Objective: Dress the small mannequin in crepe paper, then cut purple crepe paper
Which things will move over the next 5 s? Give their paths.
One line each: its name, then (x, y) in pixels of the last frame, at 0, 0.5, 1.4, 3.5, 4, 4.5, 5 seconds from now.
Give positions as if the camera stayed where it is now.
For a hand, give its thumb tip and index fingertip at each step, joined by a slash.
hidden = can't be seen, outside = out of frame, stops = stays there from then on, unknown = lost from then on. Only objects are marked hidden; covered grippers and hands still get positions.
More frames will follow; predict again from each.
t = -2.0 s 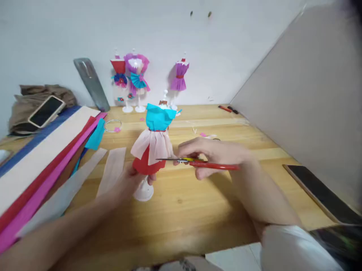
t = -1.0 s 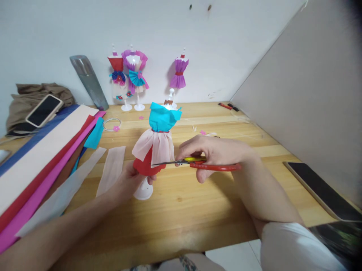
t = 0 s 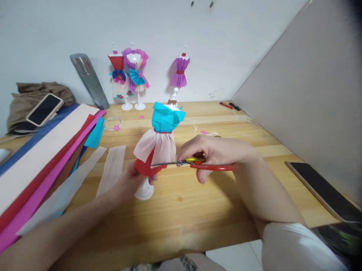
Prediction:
small mannequin in teal, pink and red paper dress: (158, 144) (157, 144) (154, 142) (164, 134) (159, 126) (139, 118) (136, 120)
scissors with red and yellow handles: (195, 163) (195, 164) (200, 171) (174, 161) stops
left hand: (156, 168)/(153, 179) (157, 168)/(153, 179) (151, 166)/(152, 177) (159, 154)/(159, 148) (152, 149)/(151, 138) (118, 120)/(113, 129) (112, 114)/(106, 129)
right hand: (194, 187)/(178, 171) (192, 183)/(181, 171) (211, 202)/(186, 180) (182, 77)/(170, 84) (152, 66)/(158, 83) (125, 69)/(133, 83) (111, 67)/(131, 87)

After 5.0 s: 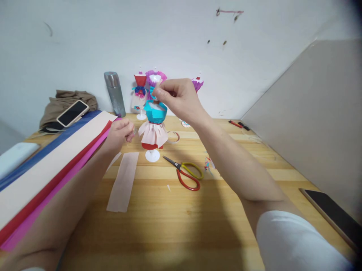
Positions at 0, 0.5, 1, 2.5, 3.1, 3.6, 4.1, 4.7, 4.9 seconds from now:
thin white tape roll: (129, 130) (129, 130) (129, 130) (129, 130) (130, 131) (120, 119) (120, 144) (107, 138) (104, 131)
small pink flower decoration: (132, 135) (132, 135) (132, 135) (132, 135) (132, 135) (120, 122) (130, 158) (142, 171) (142, 172)
small teal crepe paper piece: (113, 139) (113, 139) (113, 139) (113, 139) (113, 139) (113, 139) (121, 149) (134, 168) (134, 168)
left hand: (137, 123)/(129, 135) (96, 104)/(127, 142) (190, 216)/(164, 212) (178, 195)/(171, 202) (125, 135)/(126, 137) (118, 129)/(119, 130) (116, 161)/(124, 159) (112, 156)/(116, 154) (110, 148)/(113, 147)

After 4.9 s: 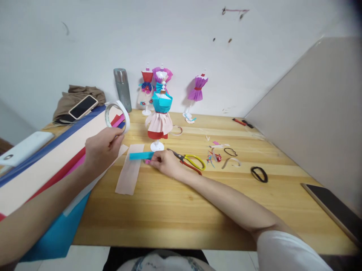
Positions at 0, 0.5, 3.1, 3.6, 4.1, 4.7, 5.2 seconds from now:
thin white tape roll: (117, 117) (119, 112) (236, 163) (214, 149) (208, 121) (221, 131) (222, 132)
small teal crepe paper piece: (141, 156) (142, 153) (116, 154) stops
left hand: (121, 135)/(123, 135) (123, 131)/(126, 132) (191, 177)/(194, 185) (203, 153)/(202, 153) (196, 145)/(195, 144) (206, 146)/(202, 154) (210, 151)/(198, 159)
right hand: (149, 162)/(156, 166) (156, 156)/(153, 156) unknown

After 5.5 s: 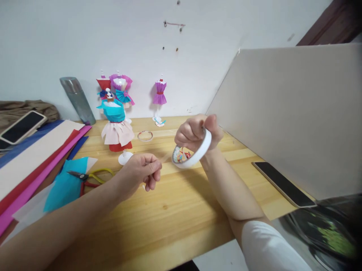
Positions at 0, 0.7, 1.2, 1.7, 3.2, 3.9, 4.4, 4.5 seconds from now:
thin white tape roll: (192, 148) (174, 151) (160, 154) (162, 155) (179, 139) (166, 147) (165, 147) (169, 146)
left hand: (168, 163)/(156, 173) (151, 150)/(142, 157) (147, 147)/(136, 155) unknown
right hand: (214, 113)/(204, 137) (189, 144)/(196, 149) (160, 155)/(170, 157) (162, 135)/(153, 130) (190, 132)/(192, 139) (172, 143)/(177, 147) (171, 144)/(180, 148) (174, 142)/(182, 147)

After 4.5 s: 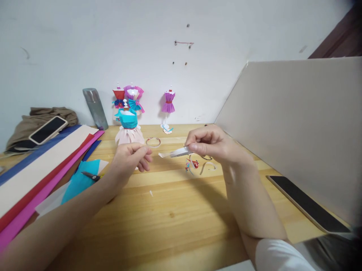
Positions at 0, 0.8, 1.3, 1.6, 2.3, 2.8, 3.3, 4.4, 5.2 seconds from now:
scissors with red and yellow handles: (95, 178) (95, 178) (95, 178) (95, 178) (95, 190) (123, 191) (196, 209) (186, 193) (183, 189)
thin white tape roll: (179, 152) (179, 154) (172, 153) (161, 147) (124, 138) (145, 149) (166, 153) (174, 164) (162, 171)
left hand: (154, 150)/(152, 158) (164, 158)/(161, 164) (163, 156)/(156, 164) (146, 150)/(137, 158) (90, 138)/(88, 150) (130, 148)/(123, 156) (161, 153)/(154, 156) (175, 171)/(165, 174) unknown
right hand: (184, 148)/(191, 154) (181, 148)/(189, 153) (184, 146)/(179, 149) (197, 130)/(178, 137) (105, 186)/(97, 180) (123, 194)/(115, 179) (213, 203)/(180, 207) (190, 180)/(170, 184) (184, 184)/(173, 184)

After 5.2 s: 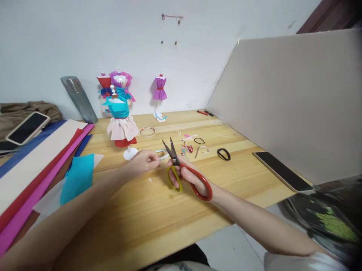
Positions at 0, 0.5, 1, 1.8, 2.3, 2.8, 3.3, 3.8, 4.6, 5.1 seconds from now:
scissors with red and yellow handles: (182, 172) (167, 185) (155, 184) (138, 182) stops
thin white tape roll: (160, 158) (154, 162) stops
small snippet of tape: hidden hidden hidden (89, 144) (82, 138) (118, 138) (136, 133) (135, 131) (142, 129) (137, 132)
right hand: (182, 168)/(170, 169) (158, 192)/(157, 184) unknown

